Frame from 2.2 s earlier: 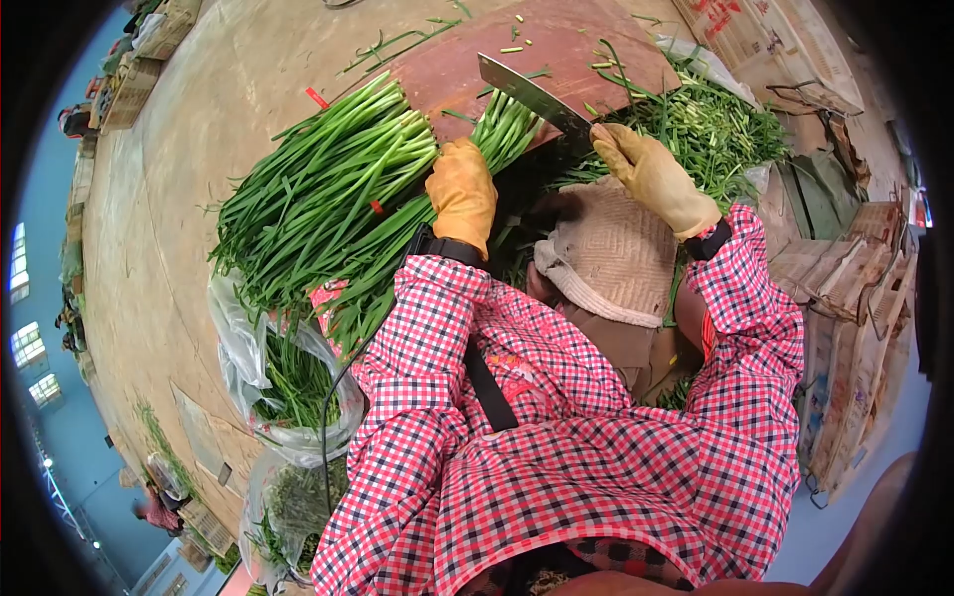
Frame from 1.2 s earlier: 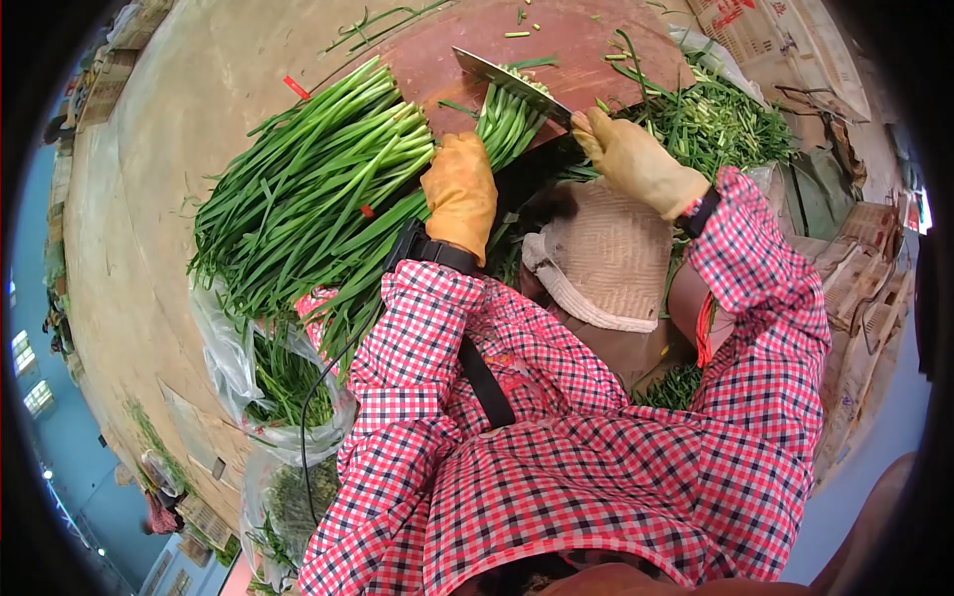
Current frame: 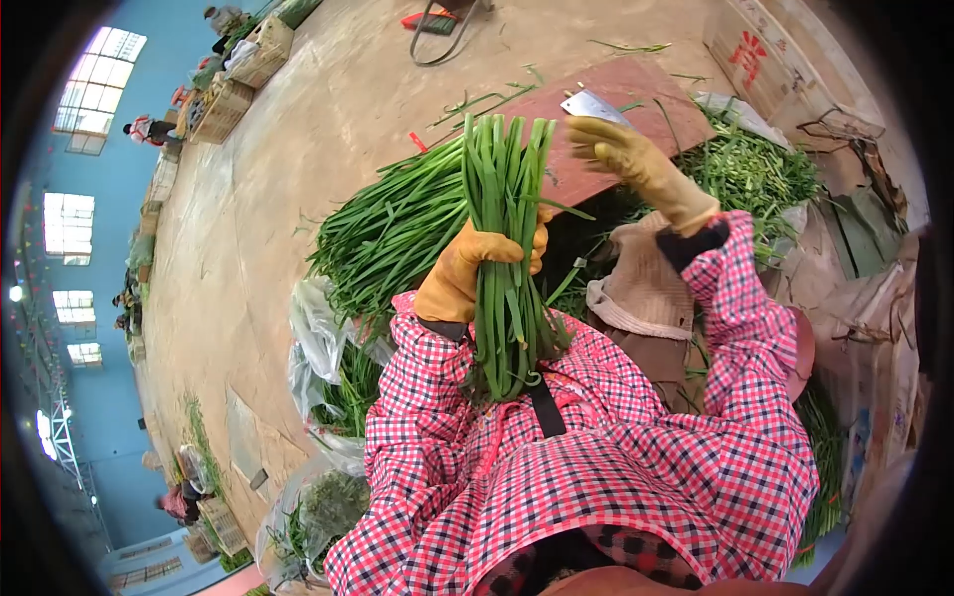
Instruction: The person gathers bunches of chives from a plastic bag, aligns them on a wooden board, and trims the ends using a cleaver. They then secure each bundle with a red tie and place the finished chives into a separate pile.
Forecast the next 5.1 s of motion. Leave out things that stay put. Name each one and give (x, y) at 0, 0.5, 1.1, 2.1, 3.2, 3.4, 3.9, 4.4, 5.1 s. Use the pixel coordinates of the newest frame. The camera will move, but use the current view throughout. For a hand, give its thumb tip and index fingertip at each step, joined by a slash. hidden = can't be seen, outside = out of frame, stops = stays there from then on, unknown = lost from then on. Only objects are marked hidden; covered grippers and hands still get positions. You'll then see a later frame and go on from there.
bunch of green chives: (504, 246) (562, 255) (564, 222) (466, 197) (400, 202) (374, 235) (390, 252) (395, 241) (366, 258)
left hand: (517, 255)/(545, 218) (534, 261)/(548, 215) (473, 287)/(594, 269) (482, 186)/(486, 165) (365, 176)/(373, 155) (340, 206)/(350, 189) (334, 221)/(348, 210) (342, 220)/(354, 209) (336, 230)/(348, 235)
right hand: (601, 150)/(571, 122) (580, 148)/(559, 129) (532, 347)/(513, 331) (541, 205)/(537, 165) (518, 190)/(501, 142) (507, 252)/(476, 218) (560, 248)/(518, 249) (547, 249)/(549, 217) (471, 276)/(444, 246)

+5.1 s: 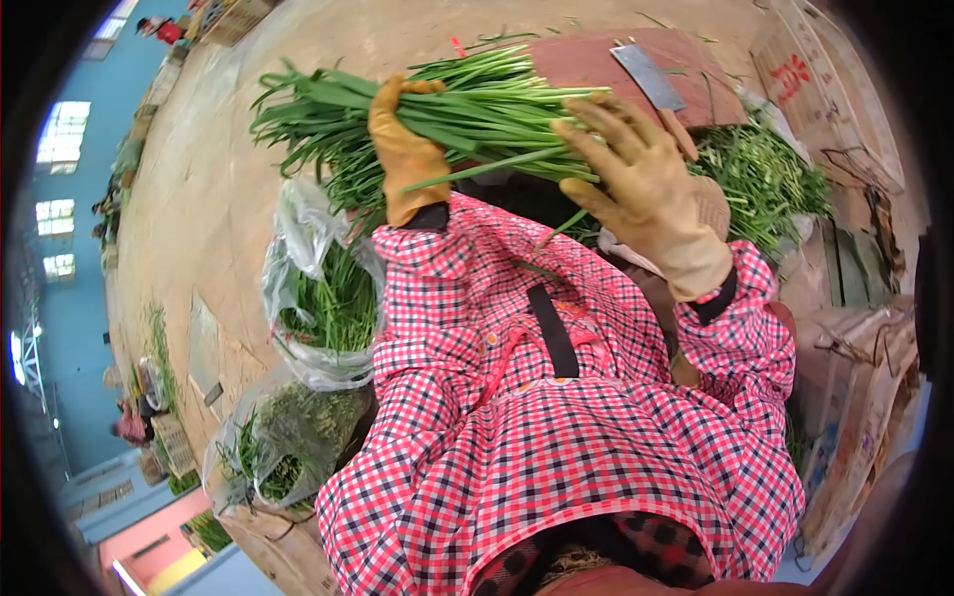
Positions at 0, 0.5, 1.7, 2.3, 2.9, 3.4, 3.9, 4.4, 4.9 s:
bunch of green chives: (425, 122) (451, 126) (462, 124) (462, 133) (463, 143) (454, 153) (450, 149) (427, 166) (439, 162)
left hand: (392, 81)/(406, 90) (402, 86)/(416, 88) (389, 120)/(404, 111) (395, 125)/(401, 114) (386, 129)/(405, 119) (392, 127)/(401, 120) (384, 132)/(394, 125) (356, 146)/(359, 129) (394, 142)/(385, 131)
right hand: (577, 169)/(559, 118) (618, 148)/(608, 126) (549, 161)/(560, 130) (654, 162)/(644, 138) (675, 157)/(672, 183) (568, 181)/(559, 147) (592, 140)/(576, 131) (711, 149)/(699, 130) (607, 153)/(576, 136)

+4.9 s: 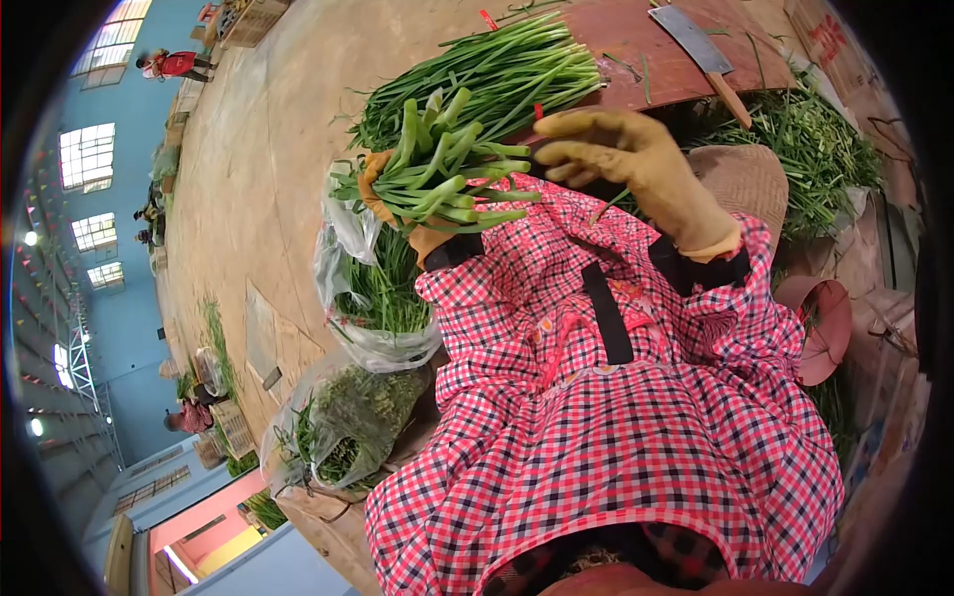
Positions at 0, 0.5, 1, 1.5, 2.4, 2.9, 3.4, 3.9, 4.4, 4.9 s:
bunch of green chives: (426, 176) (425, 193) (414, 199) (399, 210) (444, 187) (447, 176) (460, 181) (419, 199) (431, 210) (399, 198)
left hand: (375, 167)/(368, 157) (340, 188)/(347, 167) (335, 198)/(337, 175) (337, 214)/(334, 190) (393, 159)/(404, 154) (408, 156)/(402, 142) (402, 157)/(414, 150) (359, 179)/(365, 165) (380, 176)/(391, 179) (359, 186)/(357, 169)
right hand: (576, 142)/(546, 127) (525, 193)/(519, 171) (575, 205)/(562, 184) (739, 163)/(741, 131) (569, 207)/(572, 186) (597, 122)/(595, 99) (581, 151)/(578, 157) (787, 145)/(786, 120) (522, 245)/(509, 171) (532, 231)/(508, 120)

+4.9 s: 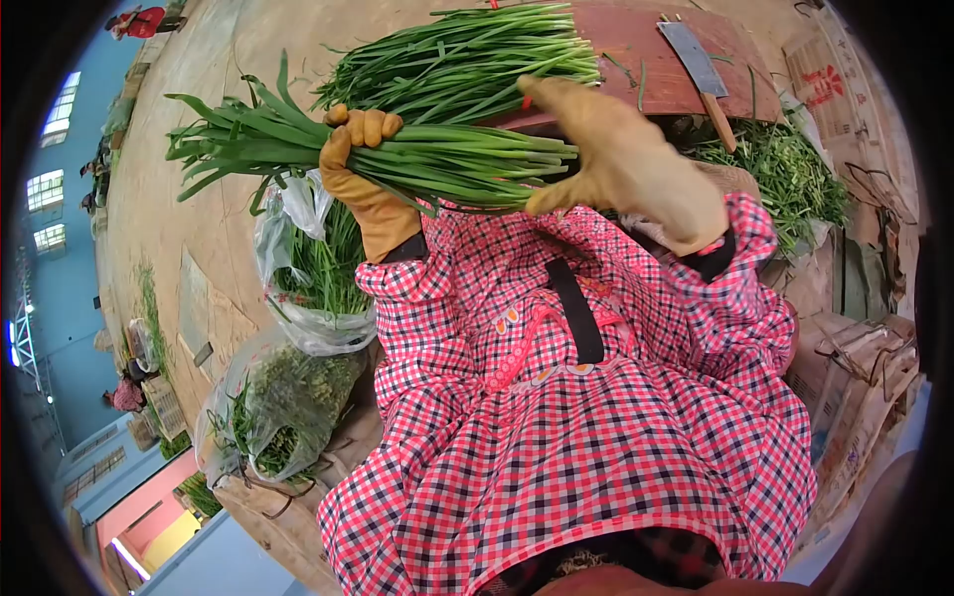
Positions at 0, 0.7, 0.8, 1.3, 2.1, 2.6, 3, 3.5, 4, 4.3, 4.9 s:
bunch of green chives: (385, 152) (372, 137) (370, 139) (332, 69) outside outside outside hidden hidden hidden hidden
left hand: (339, 132)/(339, 113) (347, 139)/(340, 109) (343, 140)/(337, 110) (281, 70)/(286, 30) (179, 78)/(186, 64) (567, 23)/outside (568, 90)/outside (557, 72)/outside (562, 59)/outside (549, 61)/outside (598, 63)/outside
right hand: (537, 208)/(531, 80) (513, 185)/(505, 124) (510, 186)/(506, 129) (493, 149)/(488, 111) (633, 1)/outside outside outside outside (673, 2)/outside (662, 8)/outside (710, 11)/outside

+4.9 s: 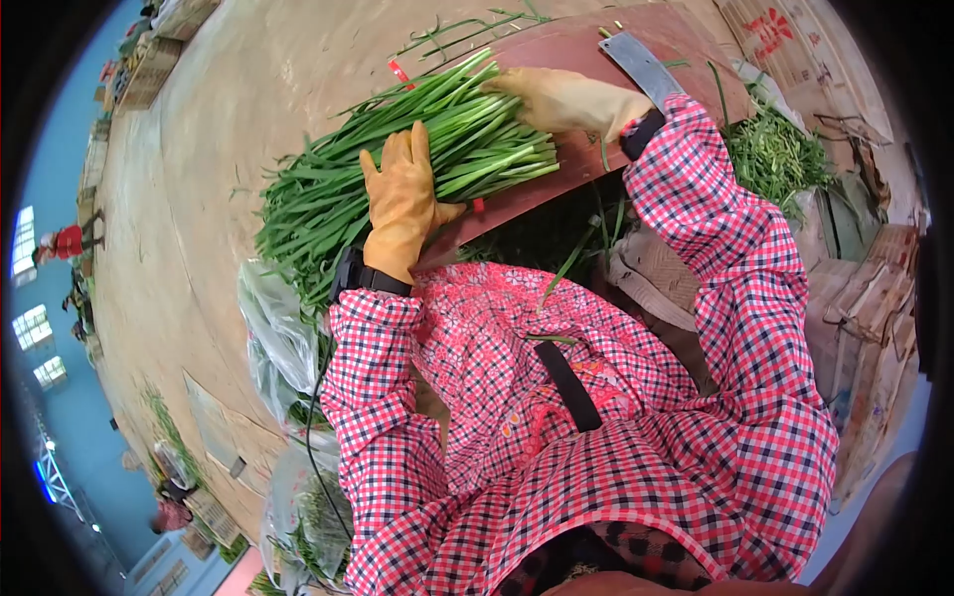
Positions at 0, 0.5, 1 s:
left hand: (461, 210)/(421, 125) (464, 201)/(426, 125) (445, 215)/(419, 149)
right hand: (523, 111)/(486, 86) (496, 165)/(474, 140) (493, 157)/(488, 147)

